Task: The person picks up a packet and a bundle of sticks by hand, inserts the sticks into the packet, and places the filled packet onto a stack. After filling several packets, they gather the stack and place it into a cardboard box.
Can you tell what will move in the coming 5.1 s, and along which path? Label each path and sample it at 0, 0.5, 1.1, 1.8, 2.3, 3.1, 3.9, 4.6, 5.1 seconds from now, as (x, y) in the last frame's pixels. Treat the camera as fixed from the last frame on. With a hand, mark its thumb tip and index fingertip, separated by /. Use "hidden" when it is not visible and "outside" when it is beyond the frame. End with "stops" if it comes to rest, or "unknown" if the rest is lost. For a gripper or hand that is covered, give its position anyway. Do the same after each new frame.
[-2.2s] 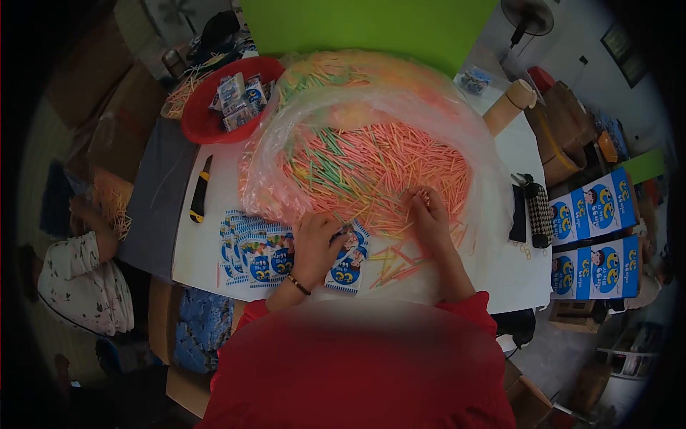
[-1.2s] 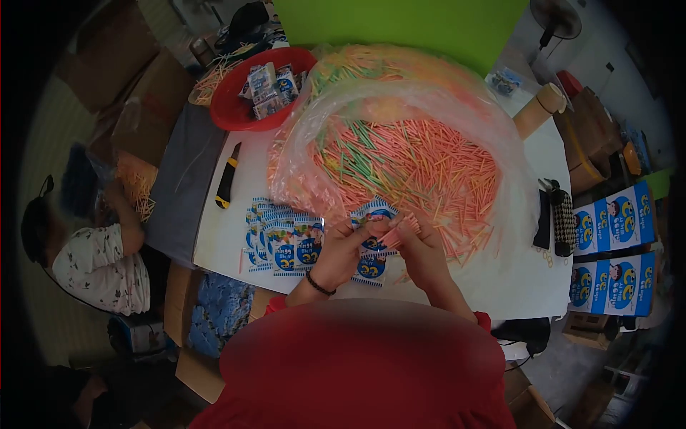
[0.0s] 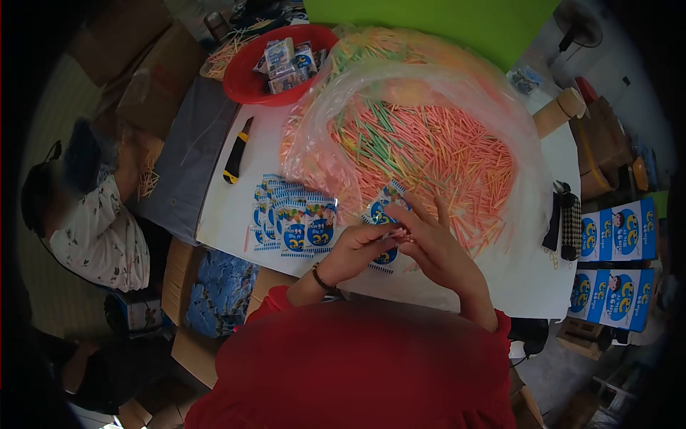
blue and white candy packet: (390, 236) (395, 234) (367, 256) (325, 229) stops
blue and white candy packet: (386, 206) (386, 206) (386, 206) (386, 206) (399, 207) (402, 214) (394, 222) (401, 222) (407, 221)
bundle of pink candy sticks: hidden hidden hidden (482, 190) (471, 196) (477, 199) (437, 210) stops
left hand: (392, 246)/(404, 227) (395, 241)/(409, 221) (379, 267)/(387, 251) (387, 206)/(376, 189) (404, 204)/(398, 195) (395, 208)/(403, 208) (396, 226)/(402, 216) stops
right hand: (401, 243)/(390, 215) (414, 226)/(408, 184) (399, 254)/(396, 215) (474, 195)/(483, 191) (466, 195)/(460, 190) (475, 198)/(472, 193) (438, 202)/(431, 200) (445, 199)/(428, 193) (423, 216)/(417, 203)

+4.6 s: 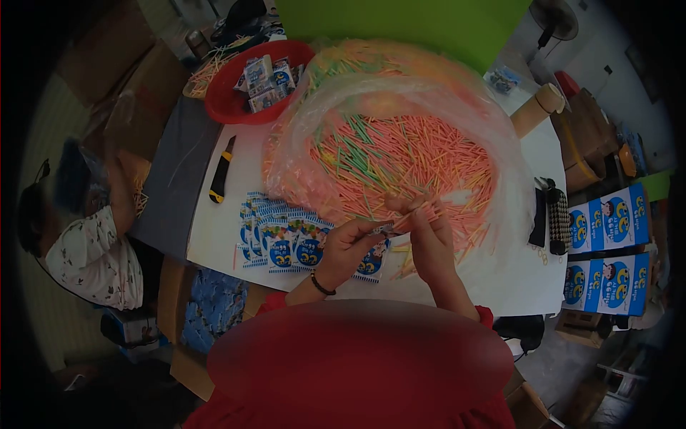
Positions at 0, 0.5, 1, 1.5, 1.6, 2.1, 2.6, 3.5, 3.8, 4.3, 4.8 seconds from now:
blue and white candy packet: (378, 233) (384, 232) (377, 230) (306, 238) stops
blue and white candy packet: hidden hidden hidden (368, 251) (368, 251) (368, 251) (359, 244) (364, 233) (356, 224) (357, 216) (367, 212)
bundle of pink candy sticks: hidden hidden hidden hidden hidden (477, 200) (479, 201) (438, 169) (446, 175) (447, 188) (449, 195)
left hand: (377, 237)/(385, 224) (379, 240)/(387, 228) (376, 234)/(383, 212) (310, 230)/(306, 201) (303, 218)/(301, 195) (367, 252)/(350, 238) (360, 243)/(353, 235) (355, 229)/(364, 226) (347, 220)/(356, 216) (349, 206)/(358, 204) (356, 206)/(367, 203)
right hand: (422, 207)/(406, 203) (401, 225)/(395, 213) (400, 236)/(407, 211) (488, 221)/(489, 215) (493, 220)/(494, 213) (467, 225)/(465, 208) (470, 205)/(469, 198) (433, 187)/(425, 172) (440, 177)/(439, 169) (457, 173)/(448, 170) (443, 196)/(438, 192)

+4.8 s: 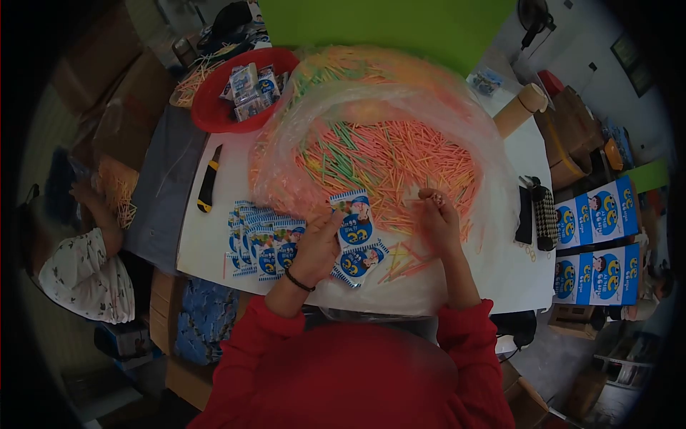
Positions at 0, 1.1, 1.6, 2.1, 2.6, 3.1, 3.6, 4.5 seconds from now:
blue and white candy packet: (353, 219) (363, 238) (320, 243) (290, 237) stops
blue and white candy packet: hidden hidden (359, 255) (359, 255) (351, 245) (345, 227) (343, 226) (356, 240)
bundle of pink candy sticks: (434, 198) (375, 233) hidden hidden hidden hidden hidden hidden
bundle of pink candy sticks: hidden hidden hidden (460, 167) (434, 195) (436, 185) (436, 195) (363, 230)
left hand: (342, 212)/(353, 210) (359, 248)/(366, 234) (329, 255)/(316, 221) (351, 256)/(337, 239) (344, 242)/(342, 233) (339, 225)/(344, 212) (343, 222)/(345, 208) (361, 252)/(366, 231)
right hand: (427, 200)/(422, 195) (365, 246)/(364, 220) (396, 249)/(398, 239) (461, 181)/(455, 169) (427, 196)/(422, 192) (434, 184)/(428, 181) (432, 192)/(424, 188) (352, 250)/(352, 216)

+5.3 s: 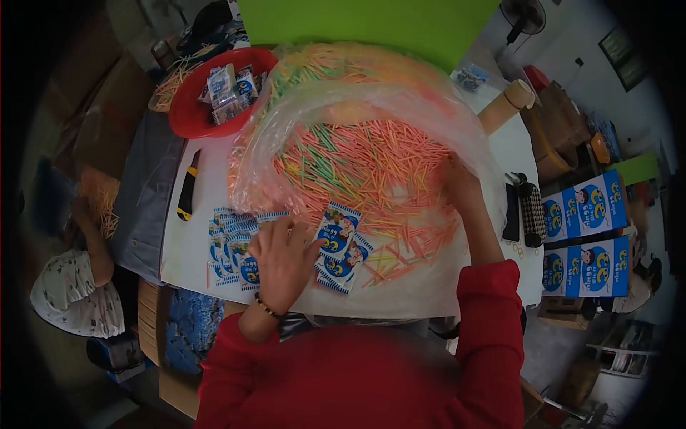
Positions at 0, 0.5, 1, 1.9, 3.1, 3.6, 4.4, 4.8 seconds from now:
blue and white candy packet: (337, 231) (338, 230) (343, 226) (336, 218) (355, 243) (278, 241) (266, 249) (266, 249)
bundle of pink candy sticks: (447, 163) (446, 172) (430, 180) (422, 199) (365, 230) hidden hidden hidden
left hand: (310, 239)/(298, 220) (341, 229)/(330, 219) (338, 224)/(341, 210) (328, 226)/(333, 224) (356, 252)/(362, 235) (295, 258)/(286, 236) (372, 312)/(373, 318) (375, 246)/(369, 224)
right hand: (450, 174)/(447, 160) (437, 173)/(435, 163) (424, 181)/(421, 174) (424, 193)/(415, 191) (369, 220)/(354, 216) (460, 205)/(449, 204) (442, 218)/(436, 219) (390, 232)/(380, 240)

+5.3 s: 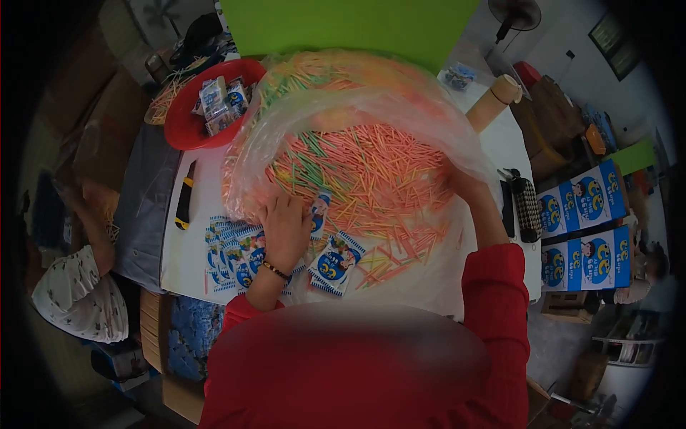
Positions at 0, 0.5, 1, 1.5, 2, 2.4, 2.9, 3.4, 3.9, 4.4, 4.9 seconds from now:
blue and white candy packet: (318, 214) (329, 221) (328, 225) (339, 232) (366, 241) (362, 243) (323, 244) (329, 233) (335, 236) (337, 226) (347, 243)
bundle of pink candy sticks: (446, 174) (427, 175) (421, 187) (414, 202) (376, 208) (388, 218) (395, 174) (382, 194) (402, 200) (391, 198) (407, 205)
left hand: (308, 219)/(298, 209) (320, 220)/(324, 213) (323, 224)/(334, 223) (330, 225)/(344, 228) (358, 232)/(370, 234) (350, 235)/(363, 234) (313, 237)/(324, 232) (317, 228)/(332, 227) (335, 234)/(344, 232) (332, 228)/(343, 224) (340, 239)/(348, 241)
right hand: (446, 156)/(441, 142) (419, 175)/(412, 168) (425, 180)/(419, 180) (406, 199)/(401, 198) (379, 201)/(373, 198) (388, 214)/(384, 209) (392, 186)/(387, 174) (378, 201)/(378, 188) (409, 188)/(395, 184) (390, 190)/(382, 186) (416, 190)/(404, 188)

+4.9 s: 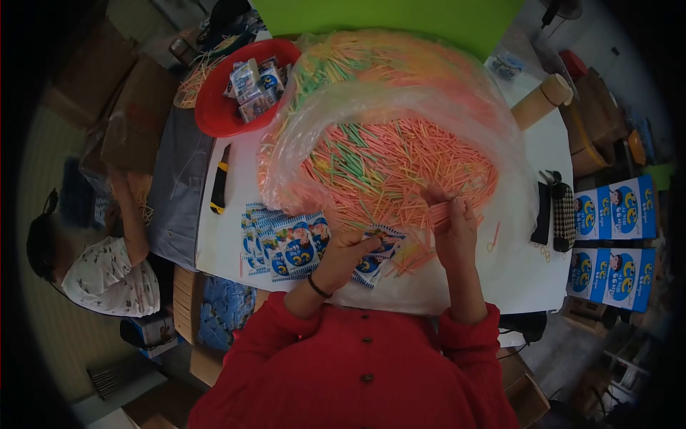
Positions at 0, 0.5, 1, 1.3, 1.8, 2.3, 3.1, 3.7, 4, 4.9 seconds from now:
blue and white candy packet: (383, 241) (370, 229) (378, 242) (375, 238) (350, 265) (313, 234) (309, 243) stops
blue and white candy packet: hidden hidden hidden hidden (374, 254) (374, 254) (374, 254) (371, 250) (360, 223) (383, 231)
bundle of pink candy sticks: (446, 212) (397, 241) (424, 230) (397, 222) hidden hidden hidden hidden hidden hidden
bundle of pink candy sticks: hidden hidden hidden hidden hidden hidden (401, 187) (430, 198) (455, 182) (439, 208)
left hand: (376, 238)/(384, 240) (367, 230)/(373, 225) (374, 246)/(379, 240) (374, 249)/(381, 236) (361, 279)/(364, 261) (318, 237)/(300, 219) (368, 250)/(361, 235) (365, 249)/(371, 234) (351, 227)/(349, 209) (383, 240)/(388, 231)
right hand: (457, 198)/(445, 194) (401, 235)/(391, 240) (446, 213)/(429, 216) (398, 224)/(391, 226) (432, 250)/(437, 204) (455, 211)/(458, 188) (403, 211)/(392, 193) (422, 200)/(417, 190) (444, 183)/(439, 173) (449, 201)/(438, 199)

